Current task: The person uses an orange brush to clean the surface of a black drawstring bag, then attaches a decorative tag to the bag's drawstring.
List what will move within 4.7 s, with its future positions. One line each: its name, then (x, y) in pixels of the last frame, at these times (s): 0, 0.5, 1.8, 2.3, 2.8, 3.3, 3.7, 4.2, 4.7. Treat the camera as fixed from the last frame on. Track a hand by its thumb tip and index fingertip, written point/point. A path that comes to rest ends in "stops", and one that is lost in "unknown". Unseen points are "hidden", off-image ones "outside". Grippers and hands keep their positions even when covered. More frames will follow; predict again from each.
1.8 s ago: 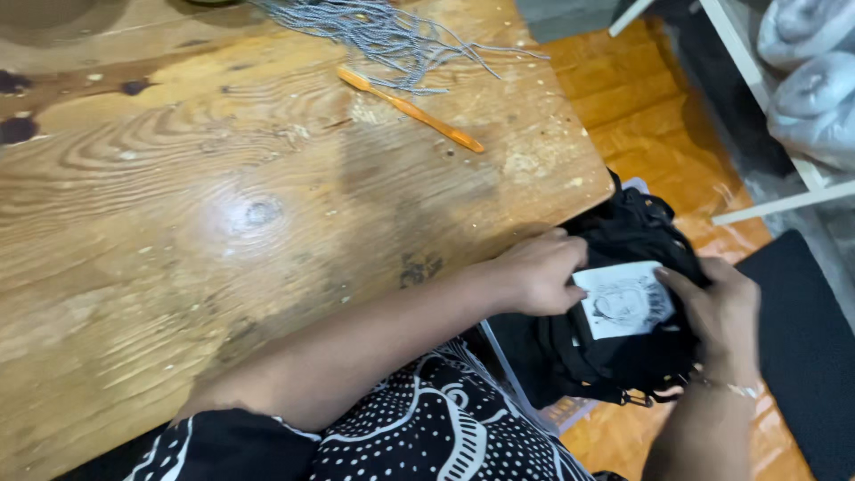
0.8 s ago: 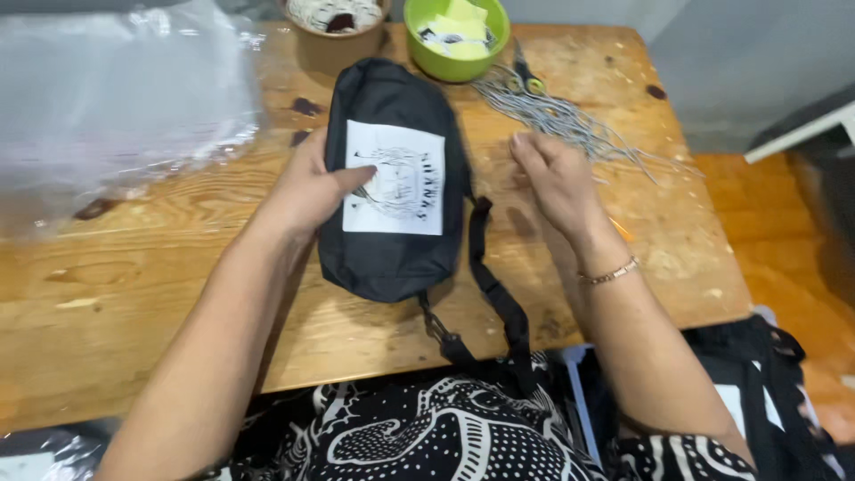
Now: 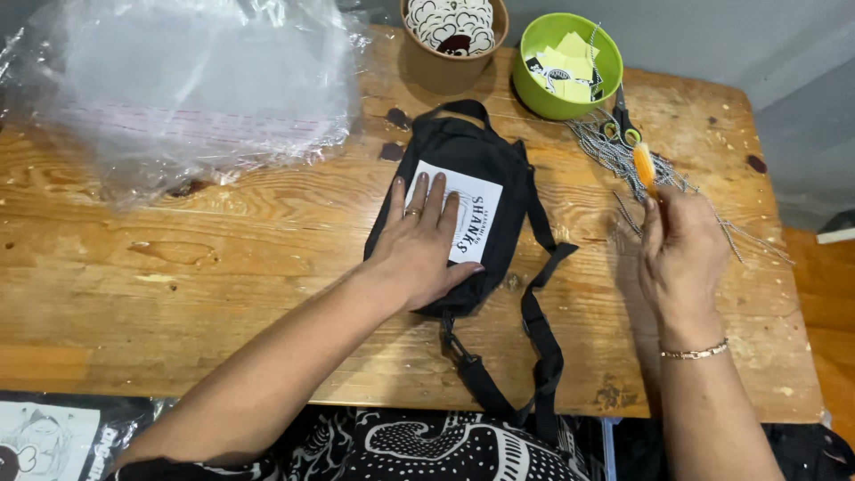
black bag with white label and strap: (450, 216) (460, 213) (467, 213) (463, 209) (462, 209) (467, 206) (469, 203) (464, 206) (456, 206)
orange toothbrush: (655, 198) (488, 249) (532, 143) (544, 185) (579, 204) (469, 264) (569, 257) (596, 141) (541, 158)
left hand: (480, 267)/(454, 195) (470, 268)/(415, 177) (479, 256)/(463, 185) (449, 229)/(436, 187) (448, 212)/(435, 184) (429, 186)/(437, 176) (446, 199)/(436, 178) (472, 246)/(436, 188) (479, 250)/(423, 190)
right hand: (654, 203)/(654, 194) (491, 250)/(469, 241) (533, 149)/(548, 147) (550, 181)/(557, 177) (586, 199)/(599, 214) (469, 266)/(480, 263) (592, 268)/(594, 259) (595, 158)/(607, 158) (547, 172)/(551, 167)

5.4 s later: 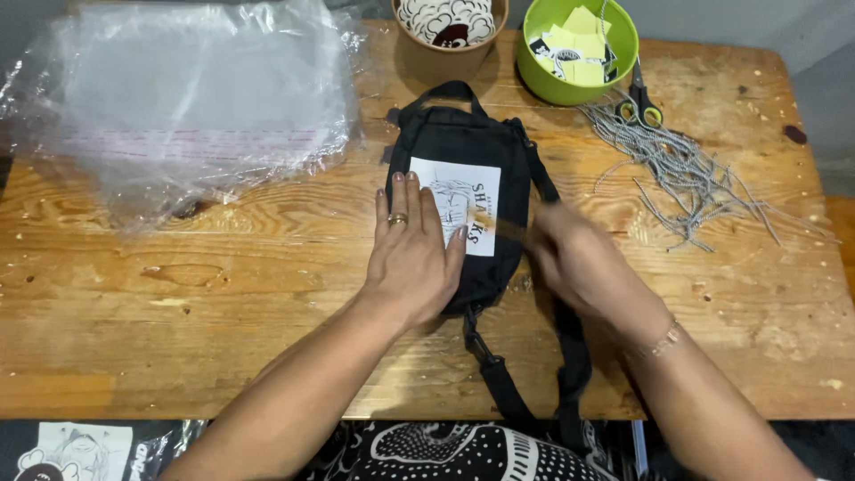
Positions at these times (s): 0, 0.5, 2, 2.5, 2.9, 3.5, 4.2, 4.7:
black bag with white label and strap: (457, 210) (464, 211) (451, 201) (447, 204) (457, 210) (456, 214) (454, 211) (438, 206)
orange toothbrush: (528, 237) (521, 233) (651, 177) stops
left hand: (467, 231)/(425, 197) (496, 256)/(431, 199) (496, 277)/(475, 243) (493, 274)/(470, 243) (633, 278)/(622, 255) (560, 100)/(562, 183) (587, 236)/(613, 237) (552, 246)/(530, 243)
right hand: (529, 247)/(531, 243) (536, 237)/(533, 230) (709, 196)/(699, 149) (839, 195)/outside (667, 196)/(677, 98) (645, 304)/(633, 261) (788, 182)/(771, 154) (630, 143)/(593, 163)

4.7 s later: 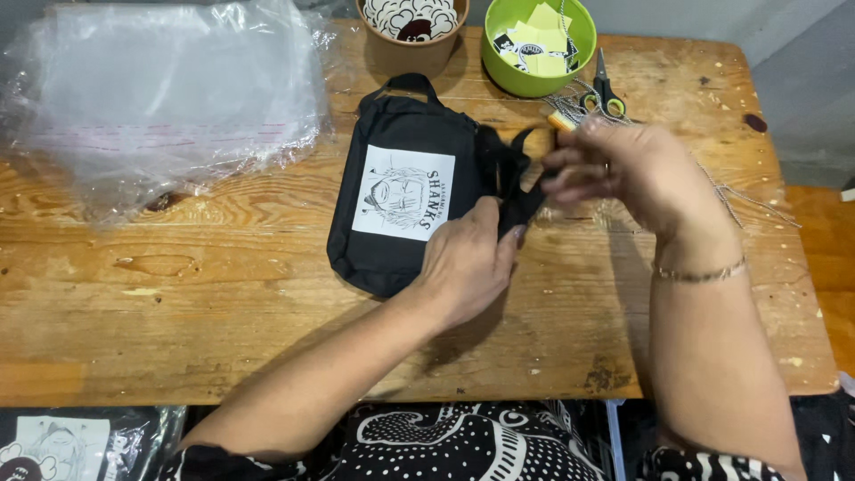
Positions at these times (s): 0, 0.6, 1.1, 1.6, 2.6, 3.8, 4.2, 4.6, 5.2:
black bag with white label and strap: (405, 192) (404, 194) (405, 195) (411, 194) (422, 192) stops
left hand: (516, 229)/(496, 227) (549, 266)/(530, 233) (484, 233)/(460, 180) (485, 245)/(447, 188) (465, 213)/(459, 217) (456, 215)/(451, 217) (462, 218)/(456, 226) (462, 221)/(459, 227) (476, 236)/(462, 241)
right hand: (582, 125)/(552, 148) (521, 223)/(519, 175) (514, 194)/(514, 174) (509, 207)/(509, 187) (453, 213)/(459, 219) (464, 241)/(467, 242) (450, 305)/(469, 290) (447, 301)/(447, 279) (465, 284)/(465, 269)

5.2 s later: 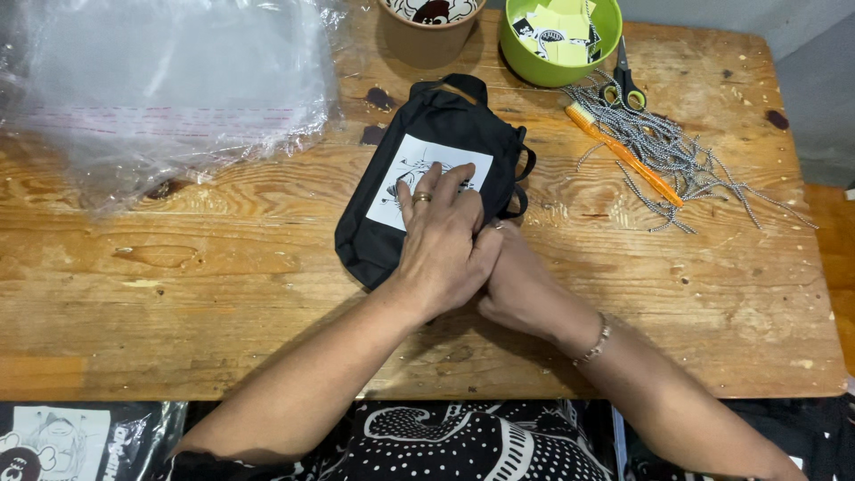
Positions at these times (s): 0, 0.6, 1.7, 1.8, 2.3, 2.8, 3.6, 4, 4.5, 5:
orange toothbrush: (625, 156) (625, 156) (625, 156) (625, 156) (625, 156) (625, 156) (625, 156) (625, 156) (619, 151) (596, 115)
left hand: (490, 234)/(476, 238) (480, 216)/(473, 178) (486, 218)/(483, 153) (488, 219)/(489, 153) (490, 235)/(495, 173) (500, 235)/(498, 177) (495, 248)/(451, 165) (497, 243)/(445, 167) (498, 261)/(465, 170) (514, 244)/(484, 185)
right hand: (476, 282)/(476, 267) (525, 200)/(532, 183) (480, 210)/(486, 201) (483, 212)/(492, 200) (486, 205)/(480, 197) (475, 232)/(484, 229) (446, 181)/(438, 124) (443, 170)/(441, 121) (607, 148)/(622, 135) (615, 132)/(615, 136)

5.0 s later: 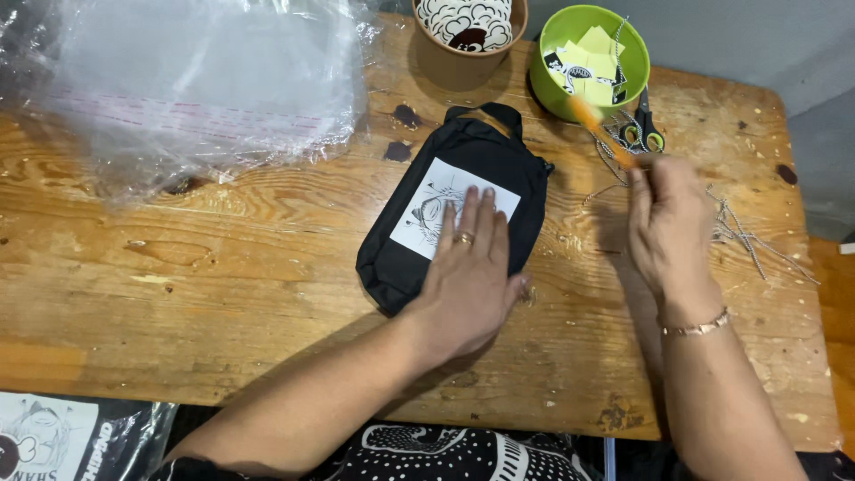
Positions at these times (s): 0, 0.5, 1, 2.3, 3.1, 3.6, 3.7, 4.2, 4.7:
black bag with white label and strap: (454, 214) (454, 214) (455, 213) (452, 216) (449, 211) (440, 210) (444, 206) (485, 215) (472, 216)
orange toothbrush: (623, 155) (510, 149) (514, 152) (542, 173) (536, 172) (555, 141) (571, 134) (625, 129) (505, 273)
left hand: (530, 272)/(504, 211) (511, 280)/(520, 228) (509, 279)/(517, 228) (506, 282)/(513, 229) (516, 286)/(503, 236) (505, 269)/(482, 213) (508, 262)/(480, 197) (433, 170)/(452, 157) (428, 182)/(416, 149)
right hand: (638, 172)/(636, 176) (529, 159)/(540, 157) (532, 159)/(546, 162) (556, 183)/(564, 181) (522, 202)/(539, 191) (517, 192)/(533, 161) (515, 190)/(531, 159) (600, 170)/(596, 140) (526, 272)/(525, 266)

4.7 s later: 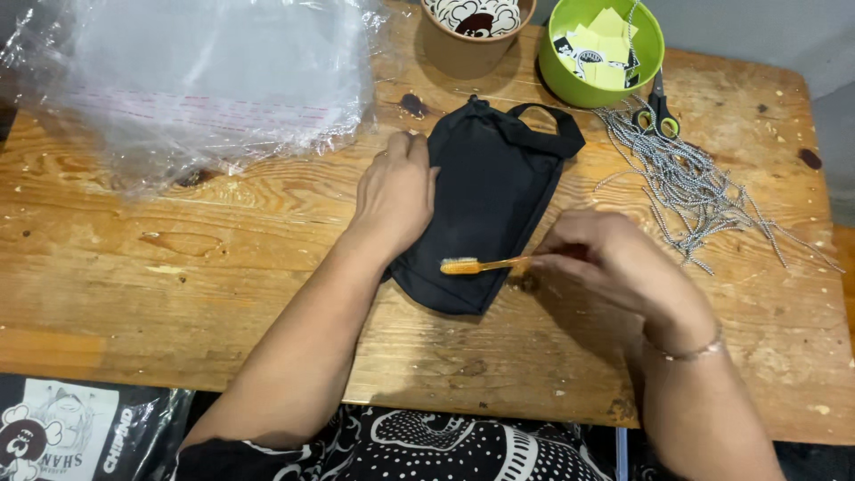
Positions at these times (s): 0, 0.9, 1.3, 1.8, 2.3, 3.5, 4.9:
orange toothbrush: (510, 263) (562, 196) (541, 174) (515, 142) (511, 137) (511, 158) (491, 273)
left hand: (434, 173)/(421, 140) (433, 168)/(434, 130) (420, 164)/(429, 137) (467, 196)/(439, 129) (477, 207)/(453, 139) (416, 146)/(420, 150) (413, 147)/(415, 155)
right hand: (532, 262)/(532, 257) (585, 205)/(583, 209) (559, 185)/(570, 187) (530, 151)/(539, 154) (524, 145)/(538, 141) (527, 185)/(521, 173) (520, 279)/(514, 271)

